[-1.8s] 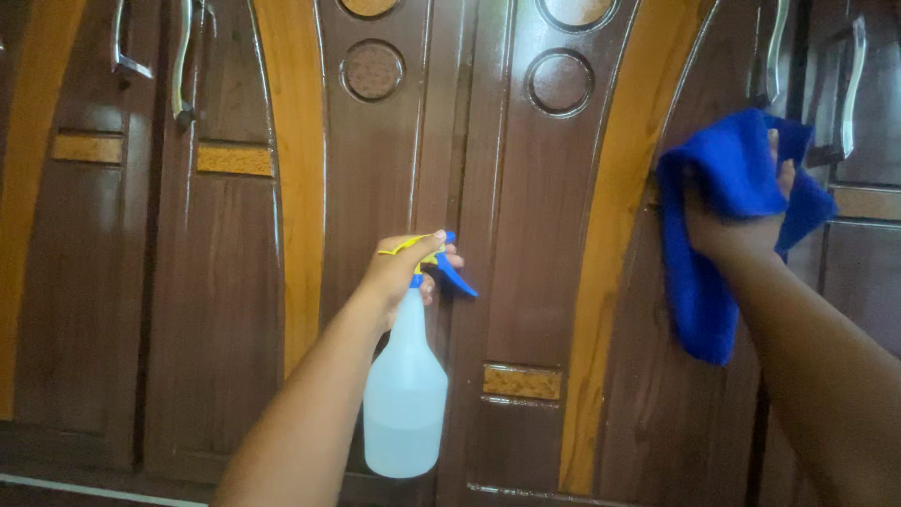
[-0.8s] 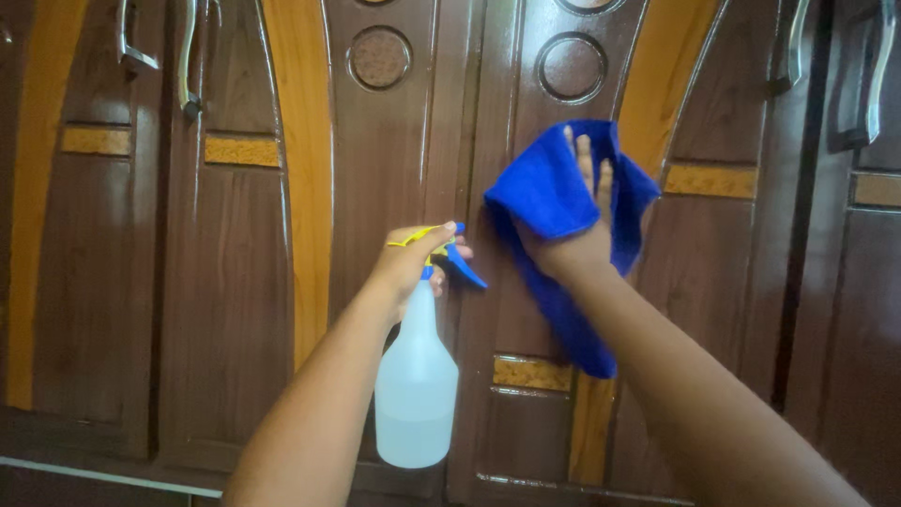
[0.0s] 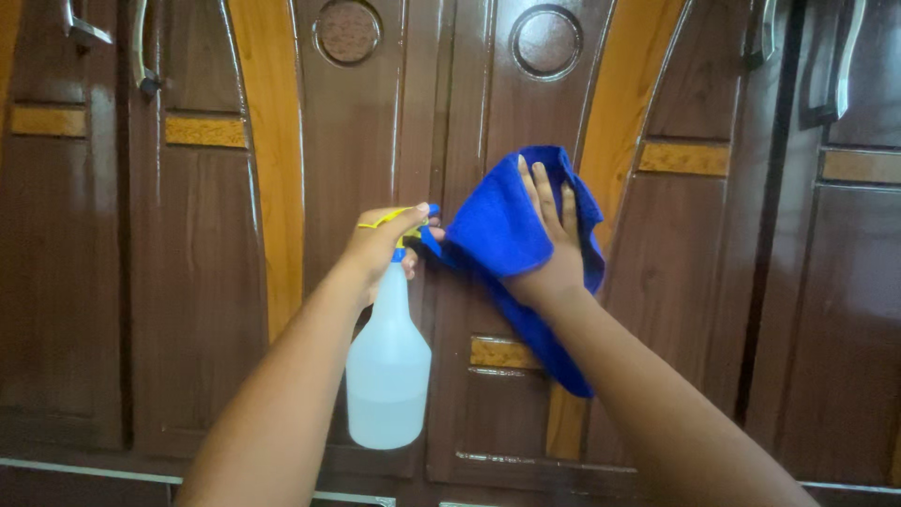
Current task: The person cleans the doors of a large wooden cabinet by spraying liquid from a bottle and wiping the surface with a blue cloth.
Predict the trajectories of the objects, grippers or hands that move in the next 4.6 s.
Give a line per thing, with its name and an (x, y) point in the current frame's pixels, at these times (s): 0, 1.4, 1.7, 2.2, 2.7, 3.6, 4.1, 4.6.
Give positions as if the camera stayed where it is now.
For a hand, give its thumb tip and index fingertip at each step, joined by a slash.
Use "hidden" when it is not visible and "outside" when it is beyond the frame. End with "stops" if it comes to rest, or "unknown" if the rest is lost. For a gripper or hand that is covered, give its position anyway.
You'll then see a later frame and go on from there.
blue cloth: (524, 242) (749, 303) (718, 310) (613, 326) (500, 339) (545, 377) (653, 381) (764, 414)
left hand: (426, 208)/(435, 217) (441, 210)/(448, 221) (443, 206)/(450, 217) (447, 202)/(455, 215) (442, 195)/(449, 209) (439, 192)/(444, 207) (443, 189)/(448, 202) (447, 192)/(450, 204)
right hand: (481, 246)/(502, 181) (707, 276)/(774, 236) (676, 275)/(759, 250) (566, 303)/(575, 269) (452, 327)/(460, 283) (506, 380)/(522, 320) (609, 380)/(631, 330) (713, 402)/(747, 359)

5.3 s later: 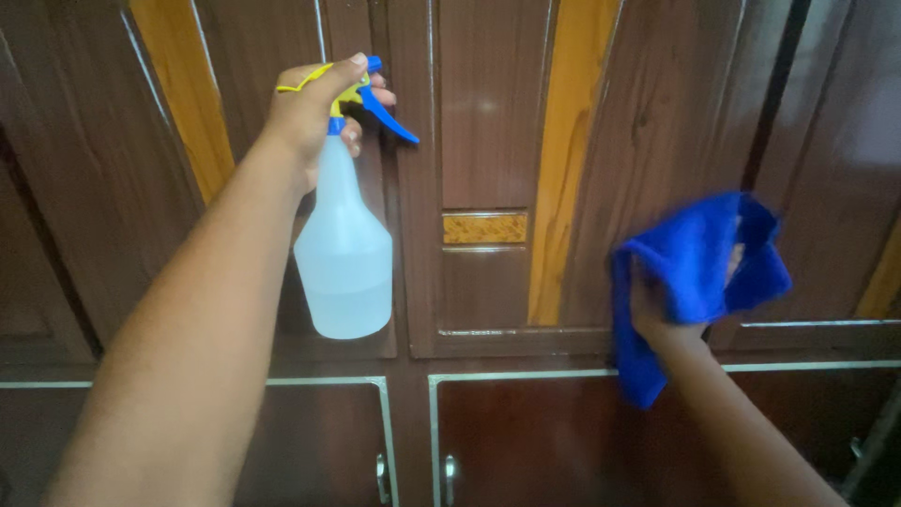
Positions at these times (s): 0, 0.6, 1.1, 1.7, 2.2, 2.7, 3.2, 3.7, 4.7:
blue cloth: (690, 275) (547, 273) (448, 300) (514, 334) (600, 338) (672, 339) (621, 344) (503, 350) (472, 350)
right hand: (630, 259)/(673, 233) (494, 268)/(527, 217) (442, 333)/(415, 256) (512, 350)/(486, 307) (591, 366)/(571, 314) (677, 361)/(655, 316) (630, 376)/(604, 334) (526, 368)/(471, 336) (492, 372)/(431, 351)

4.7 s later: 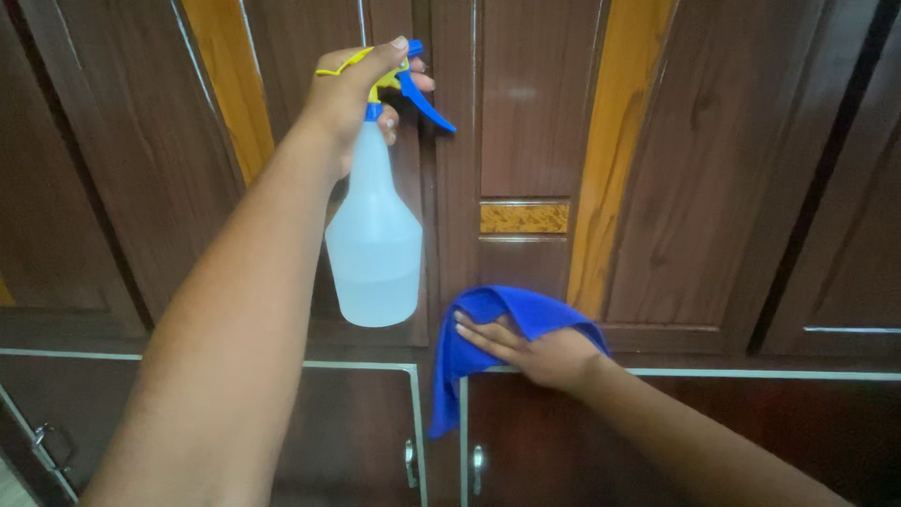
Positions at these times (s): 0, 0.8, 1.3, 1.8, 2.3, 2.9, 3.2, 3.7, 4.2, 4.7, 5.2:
translucent spray bottle: (374, 224) (374, 224) (388, 220) (386, 222) (386, 179) (345, 131) (279, 79) outside outside hidden hidden
blue cloth: (500, 335) (652, 339) (741, 356) (782, 272) (696, 183) (672, 83) (679, 10) outside outside outside outside
left hand: (404, 47)/(413, 64) (404, 52)/(413, 68) (405, 47)/(417, 65) (396, 45)/(411, 66) (396, 6)/(412, 32) outside/(380, 3) outside outside outside unknown
right hand: (519, 359)/(458, 334) (662, 361)/(615, 335) (751, 378)/(718, 323) (745, 286)/(774, 219) (664, 190)/(672, 123) (636, 103)/(673, 19) (652, 29)/outside outside outside unknown

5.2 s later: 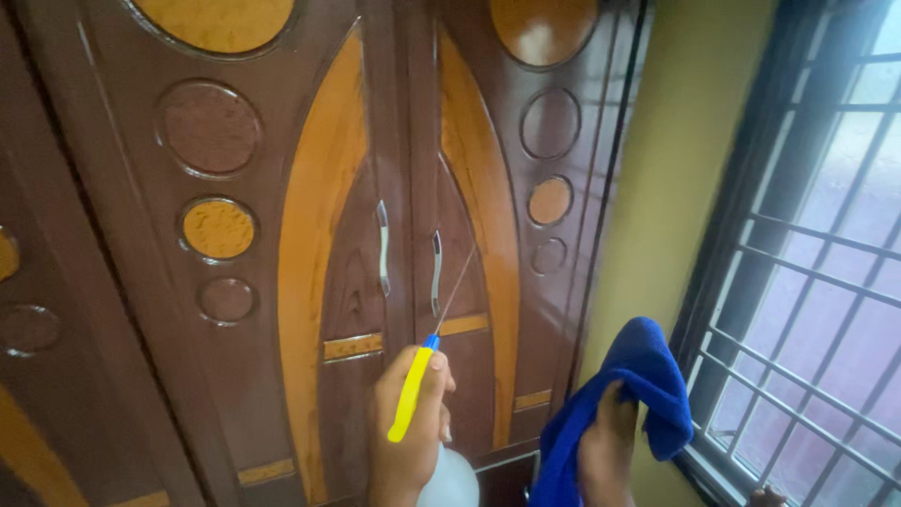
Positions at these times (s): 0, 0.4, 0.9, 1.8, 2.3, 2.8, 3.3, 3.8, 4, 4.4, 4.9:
translucent spray bottle: (446, 473) (441, 431) (428, 400) (443, 410) (450, 429) (434, 419) (453, 409) (477, 417) (486, 434) (475, 466) (430, 424)
blue cloth: (626, 390) (639, 379) (611, 365) (629, 367) (635, 371) (641, 365) (640, 364) (650, 361) (662, 365) (662, 382) (632, 358)
left hand: (436, 360)/(448, 382) (428, 334)/(441, 344) (401, 317)/(415, 323) (426, 320)/(439, 343) (457, 336)/(463, 356) (417, 323)/(426, 347) (424, 345)/(433, 365) (442, 346)/(454, 364) (454, 348)/(464, 346) (450, 355)/(461, 374) (419, 305)/(436, 319)
right hand: (595, 409)/(614, 378) (602, 402)/(624, 373) (585, 389)/(599, 361) (601, 393)/(618, 360) (610, 395)/(624, 362) (612, 394)/(630, 358) (610, 393)/(627, 364) (627, 389)/(641, 354) (637, 402)/(653, 365) (646, 407)/(655, 372) (620, 380)/(627, 339)

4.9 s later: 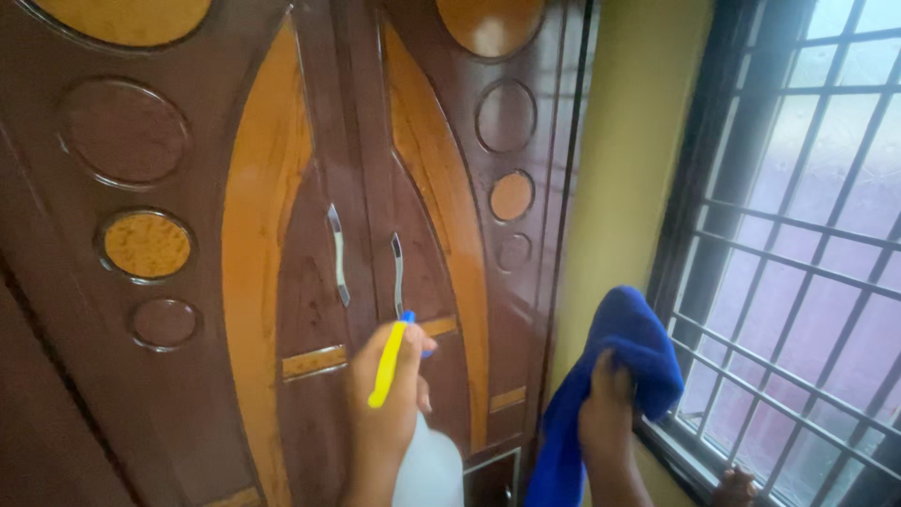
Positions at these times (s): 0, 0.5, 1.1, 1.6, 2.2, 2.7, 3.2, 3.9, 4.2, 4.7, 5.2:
translucent spray bottle: (427, 455) (385, 299) (395, 293) (394, 305) (365, 309) (339, 300) (330, 284) (335, 197) (322, 182) (323, 162) (326, 160)
blue cloth: (611, 366) (567, 238) (582, 226) (607, 220) (596, 214) (589, 207) (573, 192) (513, 113) (475, 87) (433, 65) (423, 13)
left hand: (410, 333)/(427, 345) (394, 157)/(404, 184) (439, 161)/(442, 187) (453, 179)/(448, 216) (415, 191)/(416, 224) (391, 183)/(389, 216) (372, 170)/(372, 204) (343, 61)/(356, 88) (322, 44)/(337, 71) (317, 24)/(329, 46) (326, 30)/(333, 47)
right hand: (601, 388)/(605, 348) (569, 205)/(574, 192) (585, 195)/(591, 177) (608, 199)/(618, 179) (605, 200)/(610, 167) (595, 181)/(604, 161) (581, 162)/(585, 158) (500, 75)/(513, 81) (457, 43)/(478, 39) (405, 36)/(411, 10) outside

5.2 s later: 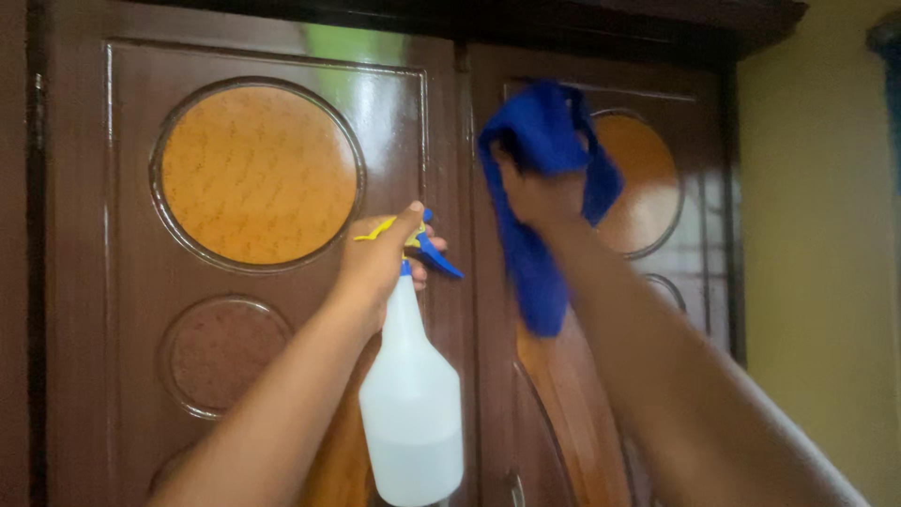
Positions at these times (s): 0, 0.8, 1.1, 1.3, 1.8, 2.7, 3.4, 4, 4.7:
translucent spray bottle: (410, 383) (404, 364) (404, 360) (406, 360) (406, 359) (407, 367) (413, 367) (417, 368) (421, 366)
blue cloth: (542, 183) (676, 178) (692, 197) (687, 188) (655, 141) (516, 120) (596, 133) (702, 171) (678, 232)
right hand: (495, 149)/(528, 114) (658, 123)/(683, 125) (683, 150)/(702, 149) (674, 145)/(690, 136) (620, 97)/(626, 77) (463, 122)/(481, 67) (553, 116)/(622, 58) (668, 149)/(683, 124) (646, 197)/(676, 201)

